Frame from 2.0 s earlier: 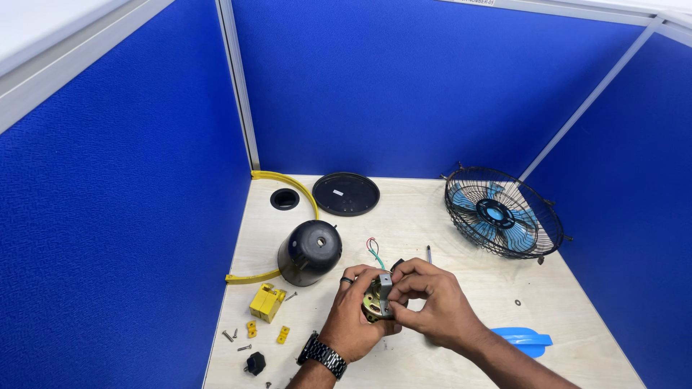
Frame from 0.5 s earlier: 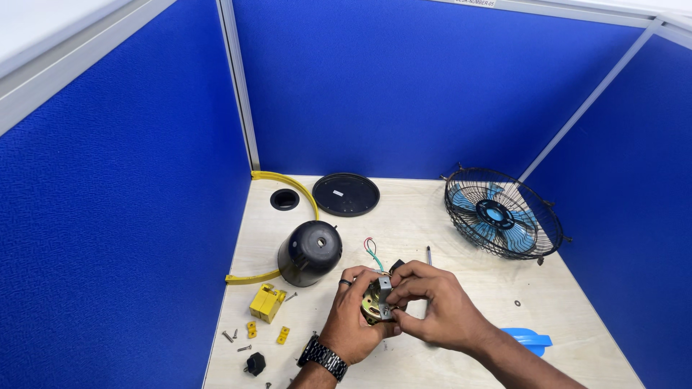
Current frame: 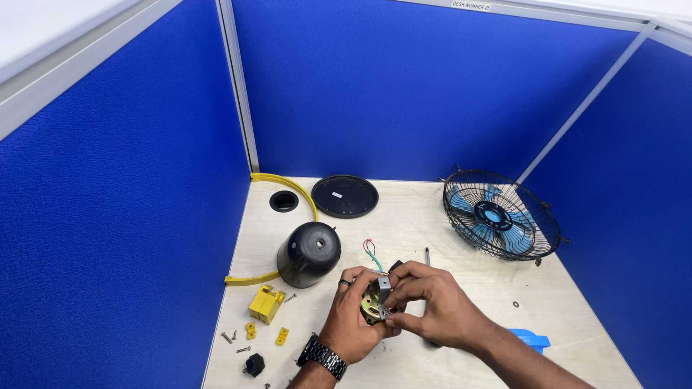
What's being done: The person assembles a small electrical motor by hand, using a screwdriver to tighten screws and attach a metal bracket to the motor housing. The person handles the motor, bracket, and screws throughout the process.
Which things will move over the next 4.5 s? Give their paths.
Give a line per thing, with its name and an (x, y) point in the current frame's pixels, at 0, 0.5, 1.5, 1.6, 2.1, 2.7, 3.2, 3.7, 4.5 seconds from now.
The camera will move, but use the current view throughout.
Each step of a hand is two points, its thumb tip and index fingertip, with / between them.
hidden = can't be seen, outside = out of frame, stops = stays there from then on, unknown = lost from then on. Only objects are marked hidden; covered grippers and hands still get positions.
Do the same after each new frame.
black-handled screwdriver: (427, 260) (433, 299) (419, 238) (407, 249) (408, 253) (407, 254) stops
right hand: (393, 321)/(389, 308) (427, 330)/(438, 298) (433, 219)/(446, 172) (418, 229)/(429, 179) (414, 236)/(426, 187) (407, 228)/(419, 179) (410, 222)/(414, 182) (415, 229)/(412, 191) (416, 231)/(413, 188)

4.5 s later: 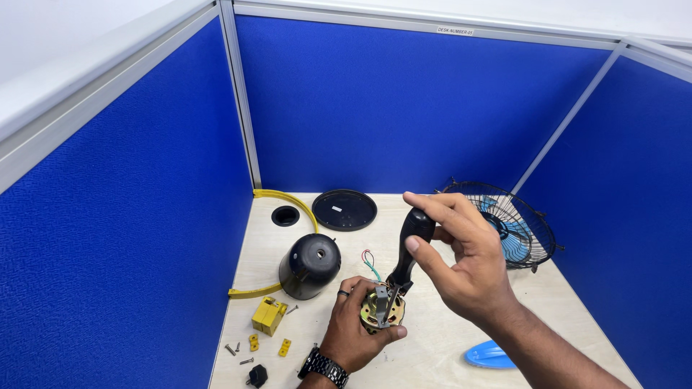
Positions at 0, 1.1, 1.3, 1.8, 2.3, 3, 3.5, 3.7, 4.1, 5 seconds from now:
left hand: (407, 334)/(381, 292) (407, 334)/(382, 292) (409, 337)/(382, 293) (408, 336)/(381, 294) (412, 340)/(381, 296) (412, 341)/(379, 294) (413, 340)/(381, 296) (412, 341)/(380, 296) (414, 343)/(379, 295) (392, 330)/(381, 294)
right hand: (413, 241)/(409, 200) (430, 245)/(407, 206) (412, 247)/(404, 210) (410, 239)/(409, 200) (402, 246)/(403, 213) (420, 241)/(409, 204) (410, 242)/(400, 211) (398, 249)/(398, 211) (401, 242)/(399, 210) (415, 236)/(403, 200)

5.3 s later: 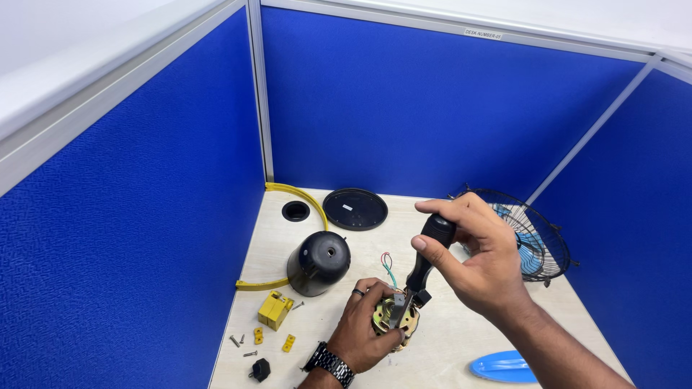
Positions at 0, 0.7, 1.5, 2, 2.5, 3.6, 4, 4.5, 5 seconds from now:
black-handled screwdriver: (418, 274) (412, 266) (415, 268) (417, 267) (411, 265) (409, 268) (403, 267) (410, 268) (404, 268)
left hand: (398, 337)/(393, 298) (397, 336)/(390, 298) (397, 337)/(391, 297) (394, 334)/(389, 299) (395, 337)/(389, 297) (397, 339)/(392, 299) (402, 334)/(383, 293) (412, 337)/(390, 294) (414, 337)/(384, 293)
right hand: (417, 242)/(418, 210) (421, 239)/(418, 197) (407, 243)/(410, 206) (420, 238)/(417, 202) (418, 245)/(410, 195) (405, 248)/(400, 206) (407, 249)/(396, 204) (406, 249)/(407, 203) (407, 259)/(397, 211)

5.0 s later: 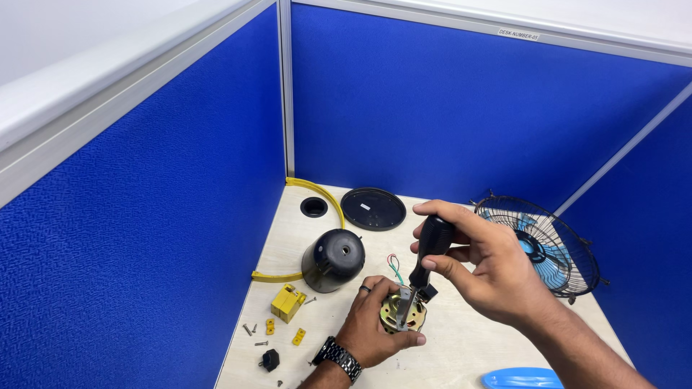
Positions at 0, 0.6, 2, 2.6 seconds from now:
right hand: (424, 263)/(416, 213) (428, 259)/(419, 208) (432, 254)/(426, 199) (428, 261)/(428, 215)

